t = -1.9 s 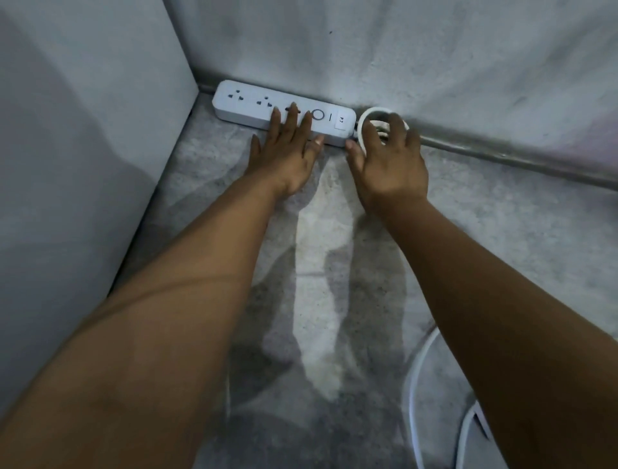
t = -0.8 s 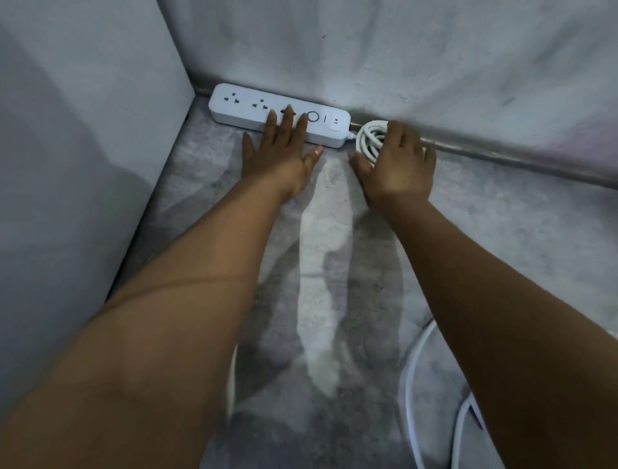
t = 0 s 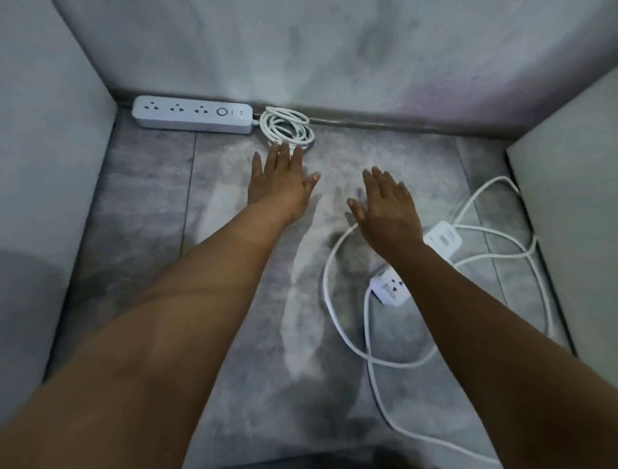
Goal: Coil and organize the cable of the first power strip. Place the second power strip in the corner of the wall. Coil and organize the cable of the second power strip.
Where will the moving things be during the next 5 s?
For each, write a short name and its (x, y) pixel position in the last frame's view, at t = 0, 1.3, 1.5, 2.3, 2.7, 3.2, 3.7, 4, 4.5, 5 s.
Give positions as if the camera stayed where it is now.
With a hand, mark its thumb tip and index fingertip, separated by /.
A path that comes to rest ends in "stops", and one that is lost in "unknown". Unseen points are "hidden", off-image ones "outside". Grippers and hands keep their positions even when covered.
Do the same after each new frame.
white three-socket power strip: (417, 263) (421, 252) (420, 240) (410, 160) (383, 125) (358, 126) stops
long white power cable with plug: (370, 358) (366, 337) (367, 334) (393, 237) (397, 254) (403, 266) (403, 266) (403, 266) (403, 266) (399, 280)
left hand: (313, 170)/(296, 144) (402, 284)/(398, 239) (395, 267)/(398, 223) (351, 187)/(374, 144) (348, 156)/(350, 116) (340, 159)/(335, 126) (345, 155)/(332, 125) (361, 162)/(348, 132) (406, 246)/(393, 210) (448, 285)/(436, 249)
right hand: (352, 202)/(369, 182) (437, 255)/(430, 216) (439, 246)/(430, 214) (432, 172)/(436, 141) (407, 142)/(409, 117) (381, 140)/(384, 118) (383, 147)/(390, 119) (398, 165)/(408, 142) (463, 243)/(465, 237) (502, 319)/(504, 294)

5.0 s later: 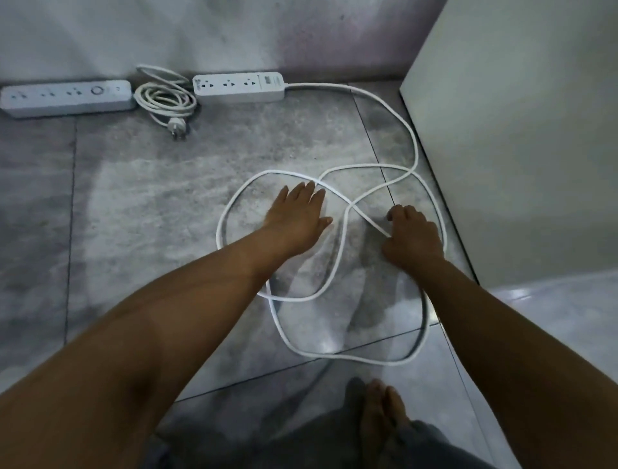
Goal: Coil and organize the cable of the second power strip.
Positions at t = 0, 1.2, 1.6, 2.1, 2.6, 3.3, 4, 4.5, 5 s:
long white power cable with plug: (343, 237) (380, 237) (344, 198) (295, 183) (301, 176) (266, 132) (241, 164) (258, 152) (256, 149)
left hand: (328, 214)/(319, 185) (366, 199)/(378, 224) (338, 188)/(337, 202) (224, 91)/(224, 117) (197, 133)/(206, 150) (181, 88)/(232, 124) (210, 103)/(223, 138) (209, 97)/(225, 135) (222, 103)/(229, 127)
right hand: (389, 239)/(392, 217) (366, 135)/(387, 125) (355, 139)/(361, 111) (278, 131)/(282, 151) (314, 127)/(308, 126) (244, 122)/(237, 121) (243, 127)/(251, 81) (254, 131)/(256, 143) (261, 128)/(256, 134)

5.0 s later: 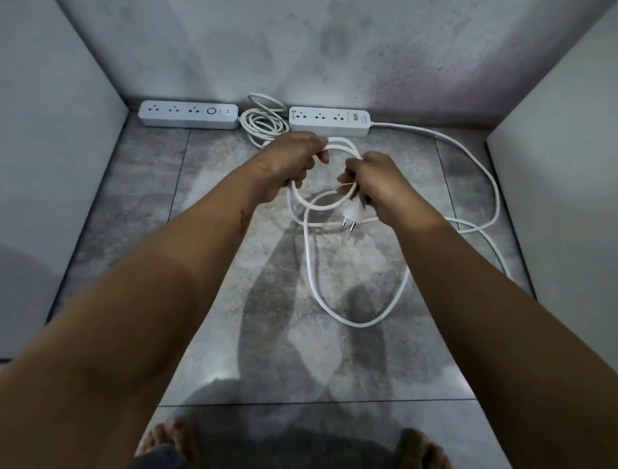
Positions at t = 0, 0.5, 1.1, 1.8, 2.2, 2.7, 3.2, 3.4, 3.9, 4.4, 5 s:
long white power cable with plug: (326, 175) (335, 165) (349, 156) (400, 139) (399, 146) (375, 142) (337, 161) (345, 168) (342, 204) (341, 189) (336, 169)
left hand: (324, 138)/(325, 160) (319, 131)/(323, 153) (327, 131)/(330, 166) (346, 144)/(340, 161) (335, 156)/(332, 167) (340, 158)/(354, 167) (305, 131)/(315, 146) (318, 126)/(330, 153) (341, 133)/(344, 184) (349, 152)/(343, 178) (316, 122)/(316, 155)
right hand: (351, 164)/(346, 168) (357, 163)/(351, 162) (366, 142)/(361, 138) (421, 138)/(415, 136) (415, 153)/(411, 149) (388, 156)/(383, 149) (326, 176)/(320, 184) (333, 185)/(341, 190) (344, 131)/(343, 165) (371, 129)/(355, 158) (315, 200)/(315, 211)

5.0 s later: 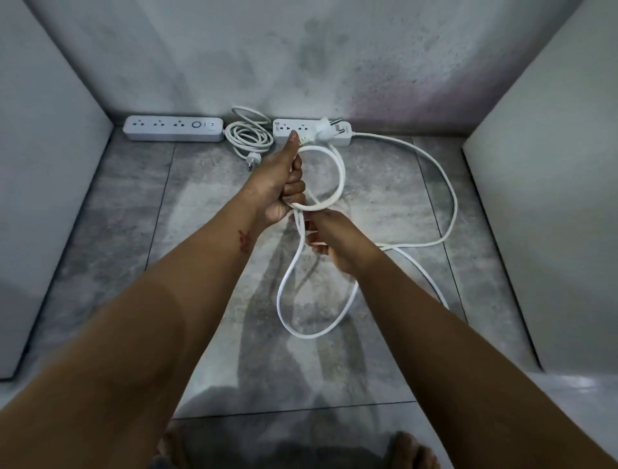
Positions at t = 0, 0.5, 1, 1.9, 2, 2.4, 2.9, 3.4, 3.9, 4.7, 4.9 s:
long white power cable with plug: (317, 178) (260, 134) (258, 93) (328, 179) (344, 173) (332, 180) (317, 199) (324, 186) (316, 176) (319, 173) (306, 179)
left hand: (296, 134)/(296, 165) (241, 83)/(244, 122) (275, 57)/(243, 71) (321, 159)/(299, 189) (314, 165)/(298, 191) (319, 149)/(318, 168) (326, 163)/(316, 167) (315, 148)/(314, 169) (295, 131)/(294, 154) (291, 133)/(302, 156) (283, 147)/(290, 153)
right hand: (298, 208)/(298, 219) (409, 190)/(399, 198) (412, 253)/(430, 245) (343, 170)/(347, 181) (359, 171)/(360, 179) (344, 182)/(346, 192) (333, 182)/(333, 181) (342, 183)/(336, 181) (343, 195)/(337, 204) (322, 175)/(320, 187) (314, 201)/(312, 202)

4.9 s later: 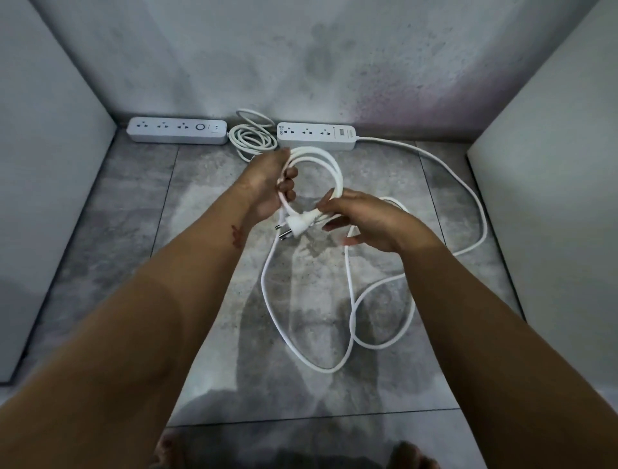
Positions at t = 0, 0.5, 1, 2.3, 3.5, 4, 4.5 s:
long white power cable with plug: (311, 185) (326, 197) (360, 167) (318, 219) (341, 195) (335, 202) (352, 169)
left hand: (288, 152)/(295, 158) (321, 154)/(320, 166) (308, 186)/(326, 189) (320, 146)/(327, 177) (339, 155)/(338, 176) (338, 158)/(336, 183) (296, 130)/(333, 164)
right hand: (319, 206)/(317, 208) (344, 163)/(337, 178) (394, 164)/(385, 168) (332, 196)/(337, 193) (361, 180)/(359, 183) (346, 178)/(346, 180) (370, 170)/(369, 171)

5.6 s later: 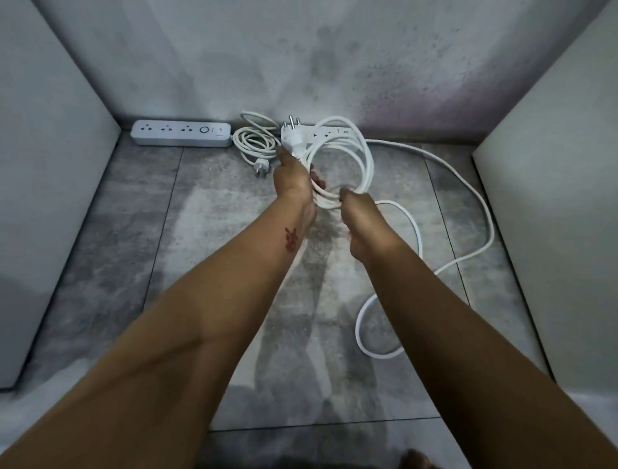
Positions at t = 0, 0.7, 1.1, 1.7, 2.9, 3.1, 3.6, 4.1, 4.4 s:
long white power cable with plug: (338, 164) (368, 159) (332, 161) (342, 211) (357, 199) (366, 197) (375, 185) (377, 165) (362, 170)
left hand: (280, 148)/(312, 167) (327, 173)/(340, 169) (286, 165)/(311, 170) (348, 154)/(347, 176) (373, 146)/(365, 179) (363, 164)/(357, 188) (340, 151)/(350, 201) (330, 180)/(365, 230) (318, 171)/(351, 183)
right hand: (337, 188)/(337, 198) (378, 179)/(380, 174) (336, 172)/(339, 181) (364, 191)/(362, 164) (376, 170)/(373, 170) (380, 187)/(378, 185) (391, 176)/(388, 180) (399, 167)/(390, 167) (366, 191)/(352, 192)

